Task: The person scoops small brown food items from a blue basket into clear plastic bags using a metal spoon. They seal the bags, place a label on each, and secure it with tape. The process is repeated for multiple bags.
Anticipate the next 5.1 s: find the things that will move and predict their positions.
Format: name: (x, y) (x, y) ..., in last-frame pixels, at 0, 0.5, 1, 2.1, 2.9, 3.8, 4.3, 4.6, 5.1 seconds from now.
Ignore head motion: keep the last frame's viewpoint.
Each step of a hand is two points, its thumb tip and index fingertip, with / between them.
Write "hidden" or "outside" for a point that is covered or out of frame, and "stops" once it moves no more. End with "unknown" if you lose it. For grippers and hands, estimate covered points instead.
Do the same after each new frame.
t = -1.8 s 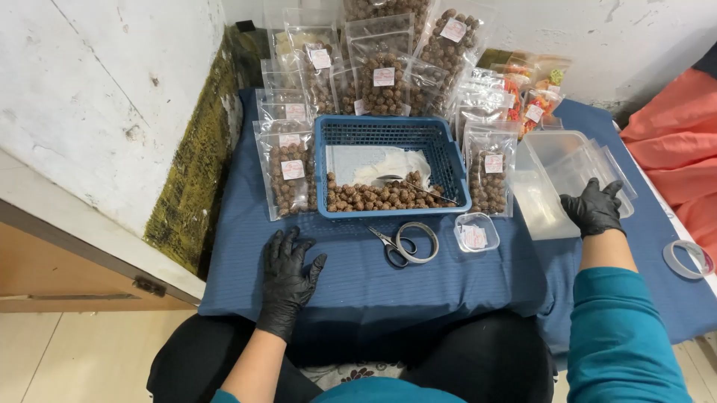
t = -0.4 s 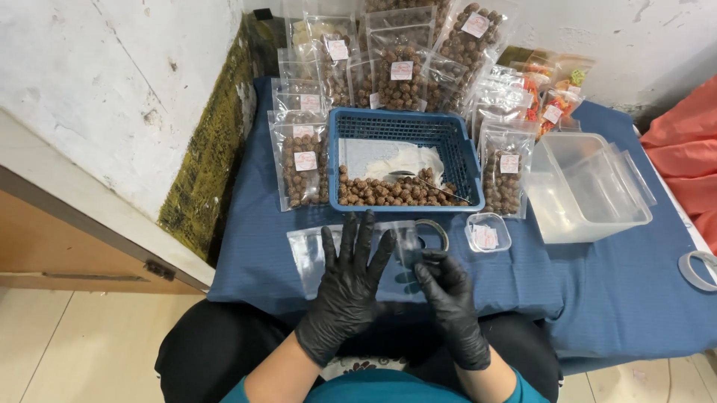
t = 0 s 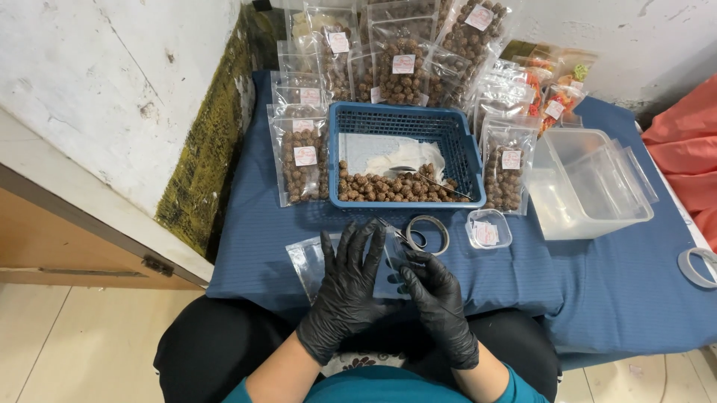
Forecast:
clear plastic zip bag: (345, 266) (341, 266) (350, 268) (358, 270) (360, 269) (311, 243) (303, 242) (294, 242) (306, 213)
metal spoon: (426, 179) (426, 179) (426, 179) (426, 179) (426, 179) (425, 177) (394, 156) (378, 163) (405, 173)
left hand: (408, 305)/(381, 232) (408, 299)/(380, 233) (411, 304)/(386, 236) (417, 312)/(402, 249) (390, 306)/(393, 247) (344, 258)/(335, 215) (334, 257)/(321, 218) (328, 256)/(312, 218) (345, 223)/(327, 180)
right hand: (403, 274)/(405, 255) (410, 271)/(408, 250) (412, 267)/(408, 249) (394, 279)/(386, 276) (387, 286)/(390, 263) (436, 184)/(437, 181) (413, 161)/(401, 153) (392, 158)/(386, 161) (418, 170)/(412, 170)

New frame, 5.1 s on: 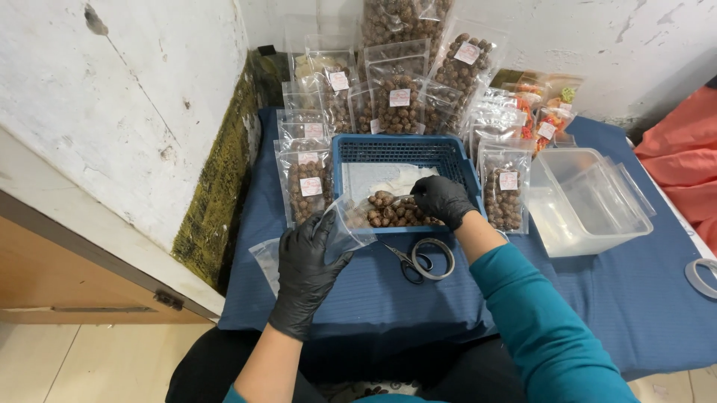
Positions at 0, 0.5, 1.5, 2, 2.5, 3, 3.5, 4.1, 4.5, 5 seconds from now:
clear plastic zip bag: (313, 242) (319, 239) (315, 251) (315, 249) (320, 249) (324, 247) (334, 224) (333, 220) (331, 221) (325, 219)
metal spoon: (406, 198) (407, 189) (450, 190) (437, 211) (440, 204) (449, 214) (453, 193) (419, 192) (443, 185) (427, 193)
left hand: (350, 250)/(332, 209) (359, 245)/(338, 204) (356, 255)/(331, 216) (357, 256)/(332, 216) (361, 257)/(336, 216) (367, 253)/(341, 210) (377, 230)/(356, 183) (372, 223)/(360, 184) (375, 227)/(356, 181) (368, 225)/(353, 182)
right hand: (417, 195)/(412, 195) (423, 185)/(419, 181) (464, 198)/(467, 194) (446, 212)/(446, 211) (468, 196)/(458, 193) (488, 217)/(474, 213) (507, 198)/(485, 197) (462, 211)/(452, 202) (472, 190)/(462, 187) (463, 189)/(452, 187)

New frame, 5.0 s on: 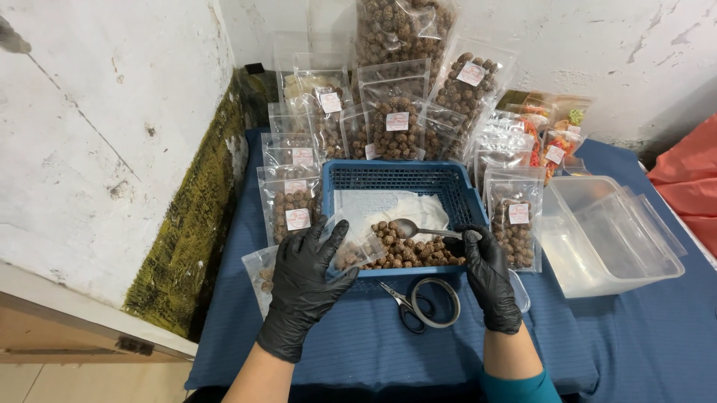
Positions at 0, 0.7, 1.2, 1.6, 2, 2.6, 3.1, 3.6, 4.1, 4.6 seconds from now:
clear plastic zip bag: (311, 262) (305, 263) (304, 260) (288, 245) (275, 245) (285, 255) stops
metal spoon: (430, 232) (422, 233) (410, 241) (399, 194) (378, 203) (398, 226) (395, 209) (421, 213) (415, 225) (415, 208)
left hand: (362, 269)/(344, 219) (359, 268)/(341, 220) (354, 269)/(342, 223) (337, 252)/(313, 207) (330, 252)/(298, 201) (338, 260)/(318, 210) (341, 267)/(326, 213) (340, 265)/(321, 212) (341, 266)/(320, 210) (342, 271)/(325, 214)
right hand: (471, 227)/(458, 224) (464, 229)/(449, 227) (460, 246)/(445, 239) (440, 198)/(427, 195) (415, 192)/(402, 194) (431, 208)/(418, 216) (445, 185)/(429, 190) (461, 203)/(447, 207) (451, 206)/(438, 213) (467, 191)/(454, 194)

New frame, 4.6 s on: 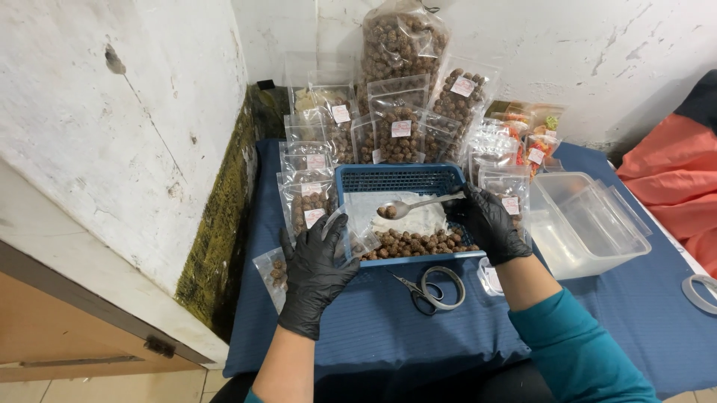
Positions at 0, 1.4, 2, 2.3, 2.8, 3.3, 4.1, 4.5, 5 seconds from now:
metal spoon: (420, 204) (468, 224) (480, 227) (473, 233) (469, 215) (474, 233) (460, 219) (460, 220) (466, 228)
right hand: (465, 187)/(454, 190) (478, 227)/(470, 221) (487, 223)/(485, 219) (479, 218)/(480, 220) (474, 214)/(471, 209) (482, 220)/(478, 220) (478, 215)/(470, 213) (474, 218)/(468, 215) (474, 225)/(469, 221)

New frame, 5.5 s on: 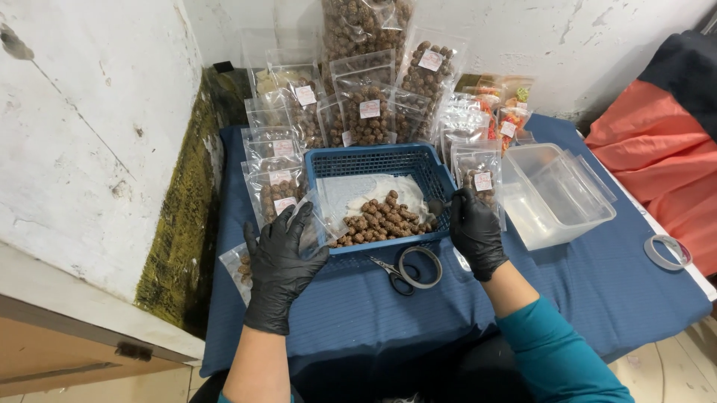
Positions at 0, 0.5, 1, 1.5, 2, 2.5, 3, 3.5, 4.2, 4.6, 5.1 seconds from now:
metal spoon: (445, 205) (453, 195) (445, 212) (446, 208) (443, 202) (453, 219) (437, 197) (445, 215) (427, 194) (418, 221) (423, 196)
right hand: (458, 199)/(455, 198) (471, 190)/(465, 189) (460, 209)/(455, 206) (456, 211)/(452, 206) (456, 212)/(452, 206) (461, 205)/(460, 206) (453, 182)/(446, 184) (459, 191)/(455, 196) (453, 200)/(442, 196) (439, 226)/(426, 223) (440, 205)/(431, 197)

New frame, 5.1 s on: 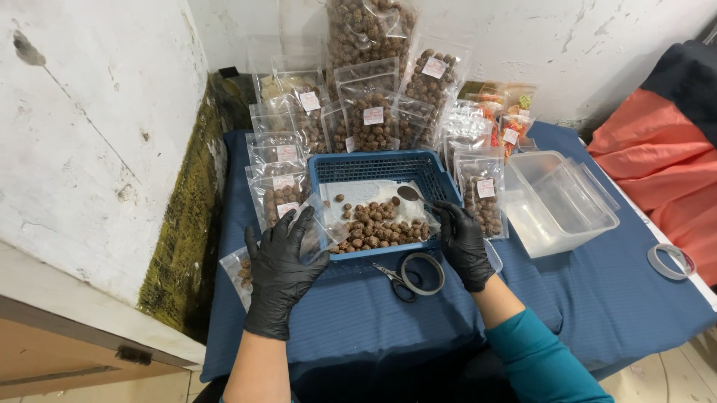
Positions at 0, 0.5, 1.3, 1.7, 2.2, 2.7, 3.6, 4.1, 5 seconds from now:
metal spoon: (426, 203) (385, 192) (428, 192) (415, 200) (405, 197) (376, 201) (391, 202) (391, 190) (413, 198)
right hand: (443, 211)/(435, 203) (406, 195)/(395, 189) (458, 187)/(448, 186) (447, 187)/(434, 190) (441, 184)/(428, 186) (418, 182)/(403, 184) (423, 185)/(408, 190) (434, 172)/(421, 177) (454, 184)/(435, 189)

